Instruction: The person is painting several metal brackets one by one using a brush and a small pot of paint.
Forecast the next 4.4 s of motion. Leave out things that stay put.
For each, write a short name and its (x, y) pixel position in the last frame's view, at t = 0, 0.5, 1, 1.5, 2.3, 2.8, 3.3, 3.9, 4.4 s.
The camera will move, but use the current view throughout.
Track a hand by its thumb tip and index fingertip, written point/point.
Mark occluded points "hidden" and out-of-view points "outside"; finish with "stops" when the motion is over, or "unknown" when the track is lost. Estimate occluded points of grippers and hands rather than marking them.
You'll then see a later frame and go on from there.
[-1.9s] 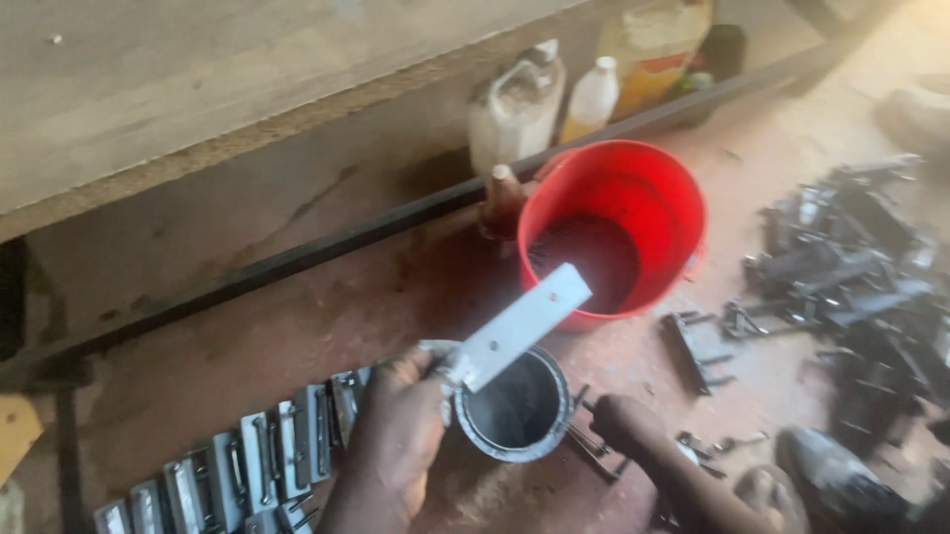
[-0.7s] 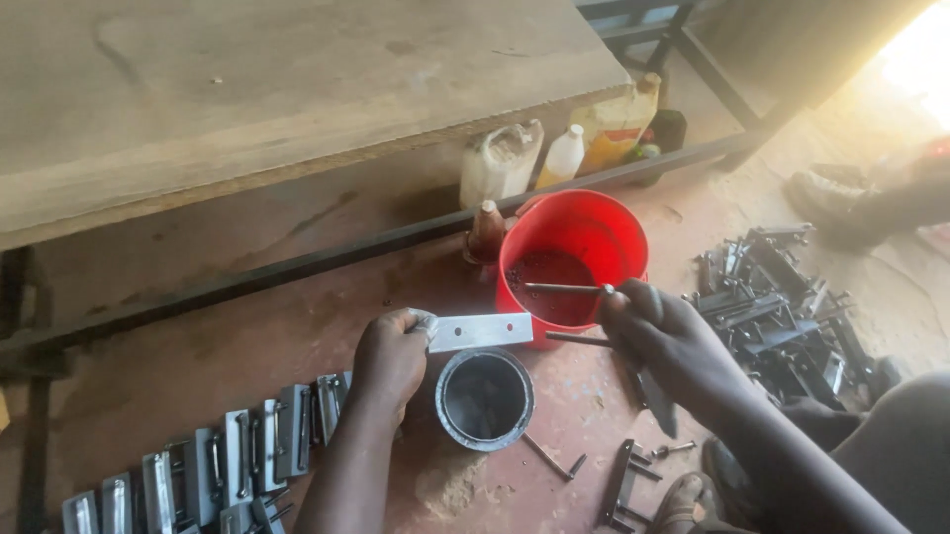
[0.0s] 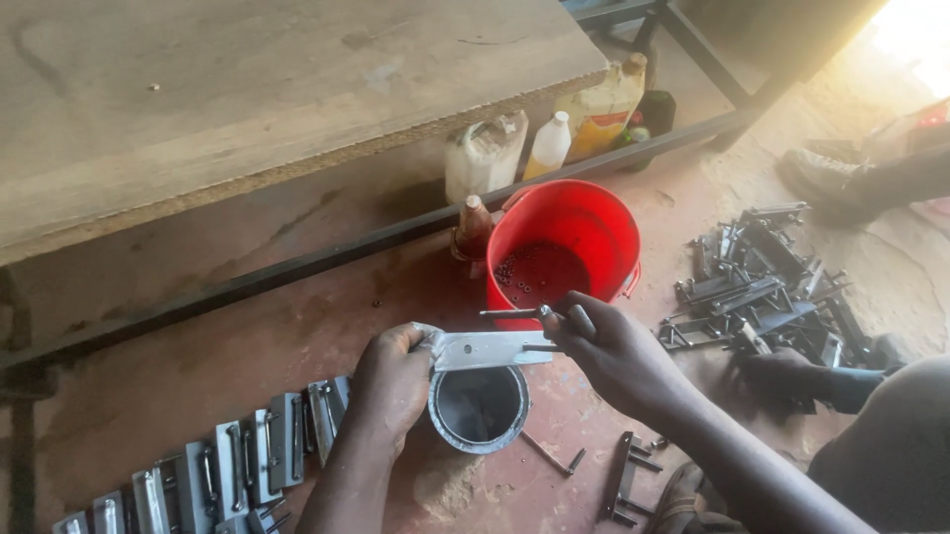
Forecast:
metal angle bracket with holes: (493, 349) (478, 355) (488, 361) (520, 397) (546, 326) (504, 331) (491, 334) (458, 421) (445, 442)
paint brush: (582, 322) (556, 359) (547, 365) (562, 346) (614, 409) (563, 429) (547, 440) (509, 355) (497, 381)
square metal U-bolt: (546, 323) (507, 355) (503, 366) (516, 397) hidden hidden hidden hidden hidden
left hand: (430, 350)/(452, 358) (429, 346)/(444, 360) (455, 348)/(464, 347) (479, 367)/(491, 381) (458, 351)/(451, 356) (505, 341)/(524, 380) (487, 347)/(496, 385) (468, 394)/(409, 432) (472, 395)/(406, 441)
right hand: (545, 320)/(565, 346) (525, 361)/(533, 369) (519, 377)/(519, 363) (539, 355)/(525, 344) (563, 343)/(567, 339) (520, 360)/(518, 361) (498, 378)/(497, 385) (529, 348)/(515, 350) (516, 375)/(498, 376)

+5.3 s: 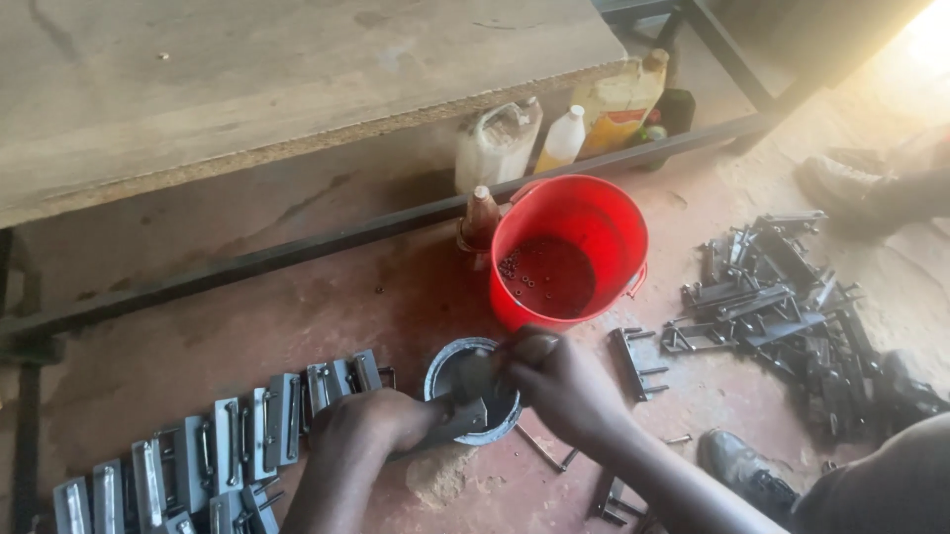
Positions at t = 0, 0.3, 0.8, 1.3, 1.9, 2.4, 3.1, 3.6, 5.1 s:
metal angle bracket with holes: (445, 424) (447, 421) (447, 374) (428, 329) (393, 276) (380, 277) (378, 270) (390, 302) (458, 321)
paint brush: (493, 368) (493, 373) (529, 353) (606, 260) (562, 321) (545, 306) (532, 334) (596, 299) (654, 429)
square metal U-bolt: hidden hidden hidden (418, 309) (407, 263) (398, 257) (398, 255) (402, 270) (460, 380)
square metal U-bolt: (543, 449) (543, 449) (543, 449) (543, 449) (543, 449) (543, 449) (543, 449) (543, 449) (596, 338)
left hand: (467, 391)/(382, 419) (468, 387)/(379, 416) (468, 374)/(425, 405) (440, 350)/(397, 353) (429, 339)/(350, 269) (425, 335)/(338, 268) (431, 328)/(336, 265) (405, 301)/(367, 320) (439, 284)/(477, 353)
right hand: (530, 355)/(514, 358) (535, 357)/(530, 366) (530, 334)/(530, 348) (625, 251)/(623, 261) (582, 301)/(588, 310) (565, 303)/(571, 312) (563, 319)/(560, 323) (623, 267)/(613, 281) (609, 360)/(612, 355)

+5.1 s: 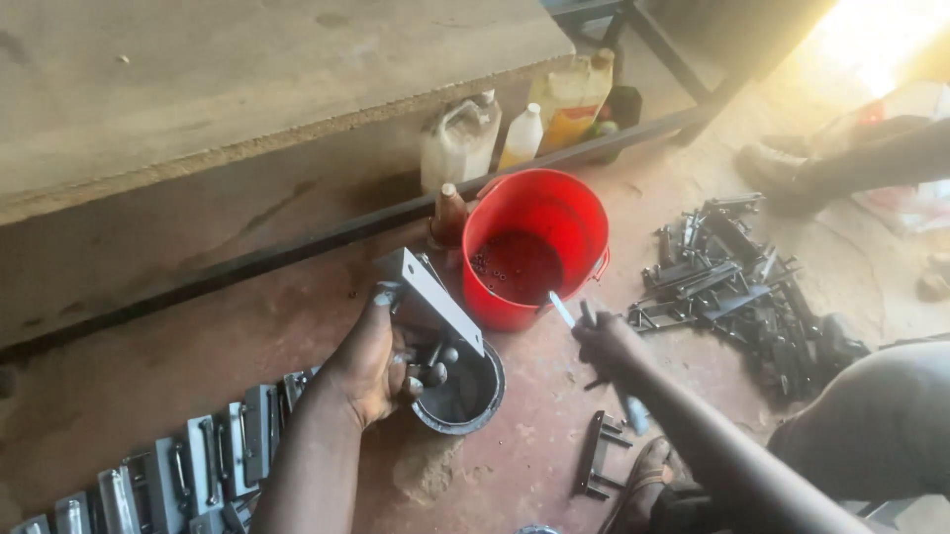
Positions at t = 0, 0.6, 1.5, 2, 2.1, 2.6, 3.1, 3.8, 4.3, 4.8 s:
metal angle bracket with holes: (433, 301) (452, 298) (435, 310) (440, 308) (443, 303) (450, 310) (479, 328) (504, 356) (283, 429) (296, 505)
paint brush: (623, 393) (576, 341) (535, 342) (529, 347) (532, 338) (531, 339) (529, 313) (520, 327) (514, 336) hidden
square metal U-bolt: (439, 356) (463, 275) (455, 287) (459, 281) (461, 283) (467, 283) (493, 294) hidden hidden hidden
square metal U-bolt: (564, 311) (519, 249) (457, 307) (450, 313) (445, 307) (451, 314) (473, 323) (353, 383) (284, 417) (291, 498)
left hand: (413, 266)/(454, 331) (409, 261)/(466, 314) (400, 259)/(458, 327) (436, 273)/(475, 328) (442, 270)/(478, 330) (434, 287)/(492, 342) (399, 341)/(401, 353) (486, 374)/(478, 362) (279, 441)/(257, 460) (300, 513)/(267, 531)
right hand: (578, 334)/(581, 330) (527, 280)/(530, 296) (483, 329)/(490, 337) (473, 341)/(481, 320) (474, 332)/(495, 300) (467, 349)/(463, 305) (492, 340)/(512, 318) (526, 361)/(494, 350) (489, 358)/(492, 333) (470, 399)/(474, 385)

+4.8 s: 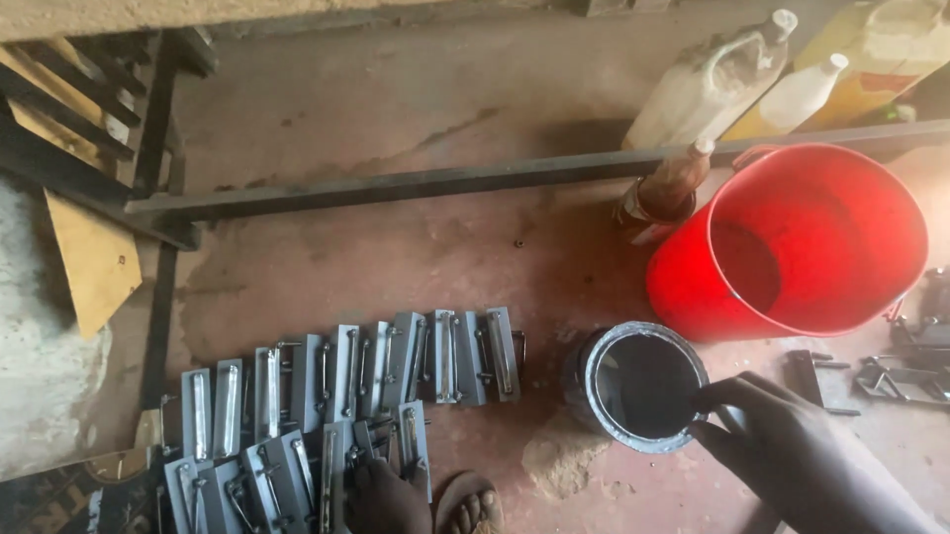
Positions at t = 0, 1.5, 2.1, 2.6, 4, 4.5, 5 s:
metal angle bracket with holes: hidden (735, 453) (921, 438) (741, 288) (842, 276) (904, 302) outside
paint brush: hidden (718, 531) (772, 503) (733, 373) (709, 431) outside (936, 304)
left hand: (419, 461)/(383, 465) (801, 431)/(759, 426) (814, 435)/(771, 452) (683, 319)/(667, 320) (697, 283)/(705, 276) (710, 269)/(701, 272) (752, 280)/(761, 297)
right hand: (698, 430)/(700, 413) (720, 469)/(713, 479) (819, 436)/(800, 432) (766, 326)/(725, 376) (733, 433)/(715, 440) outside outside

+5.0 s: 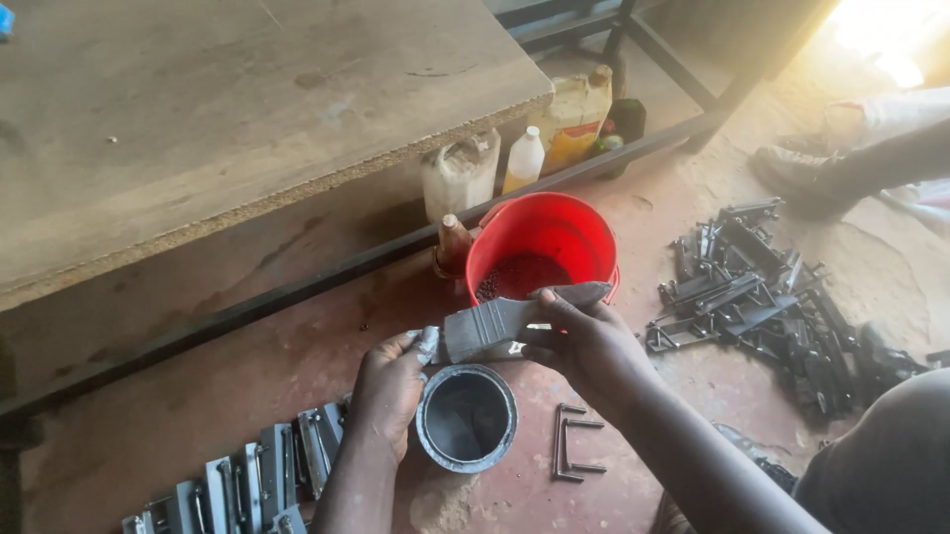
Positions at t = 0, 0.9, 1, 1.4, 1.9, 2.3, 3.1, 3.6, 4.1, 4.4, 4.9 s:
metal angle bracket with holes: (478, 347) (475, 339) (482, 341) (450, 322) (457, 329) (449, 318) (459, 318) (465, 319) (456, 329) (453, 313) (453, 330)
paint brush: (520, 314) (524, 305) (517, 311) (601, 276) (594, 277) (609, 265) (514, 308) (493, 330) (543, 288) (526, 269) (559, 277)
left hand: (435, 329)/(447, 338) (420, 327)/(436, 328) (427, 326)/(446, 331) (377, 323)/(390, 331) (389, 321)/(405, 331) (387, 335)/(400, 341) (406, 352)/(403, 356) (405, 352)/(404, 356) (408, 356)/(405, 362) (403, 359)/(404, 359) (401, 359)/(396, 364)
right hand: (543, 294)/(531, 300) (548, 285)/(535, 288) (536, 288)/(523, 295) (614, 261)/(600, 268) (599, 262)/(591, 277) (615, 254)/(606, 252) (530, 308)/(518, 302) (512, 323)/(502, 311) (559, 286)/(550, 276) (536, 307)/(527, 290) (574, 277)/(562, 265)

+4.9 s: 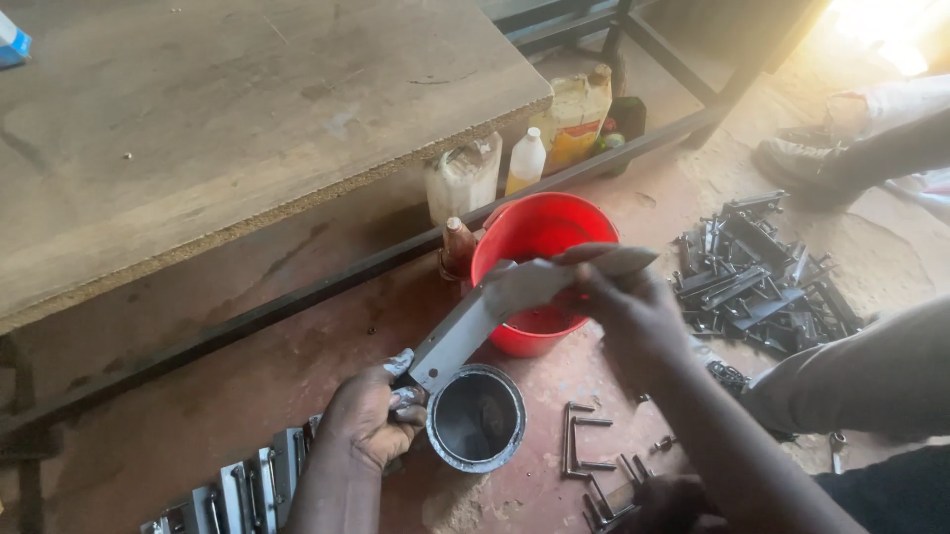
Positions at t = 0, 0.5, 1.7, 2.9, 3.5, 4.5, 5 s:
metal angle bracket with holes: (460, 329) (465, 330) (470, 315) (479, 325) (471, 330) (498, 377) (482, 340)
paint brush: (564, 274) (604, 255) (500, 327) (567, 289) (610, 276) (522, 350) (509, 369)
left hand: (411, 360)/(405, 364) (411, 362)/(407, 366) (408, 368)/(402, 364) (417, 336)/(431, 333) (407, 336)/(421, 336) (463, 365)/(476, 368) (489, 333)/(497, 390)
right hand: (578, 274)/(567, 262) (623, 243)/(613, 237) (523, 319)/(506, 309) (575, 278)/(569, 275) (613, 266)/(604, 267) (499, 366)/(499, 360) (495, 368)/(502, 360)

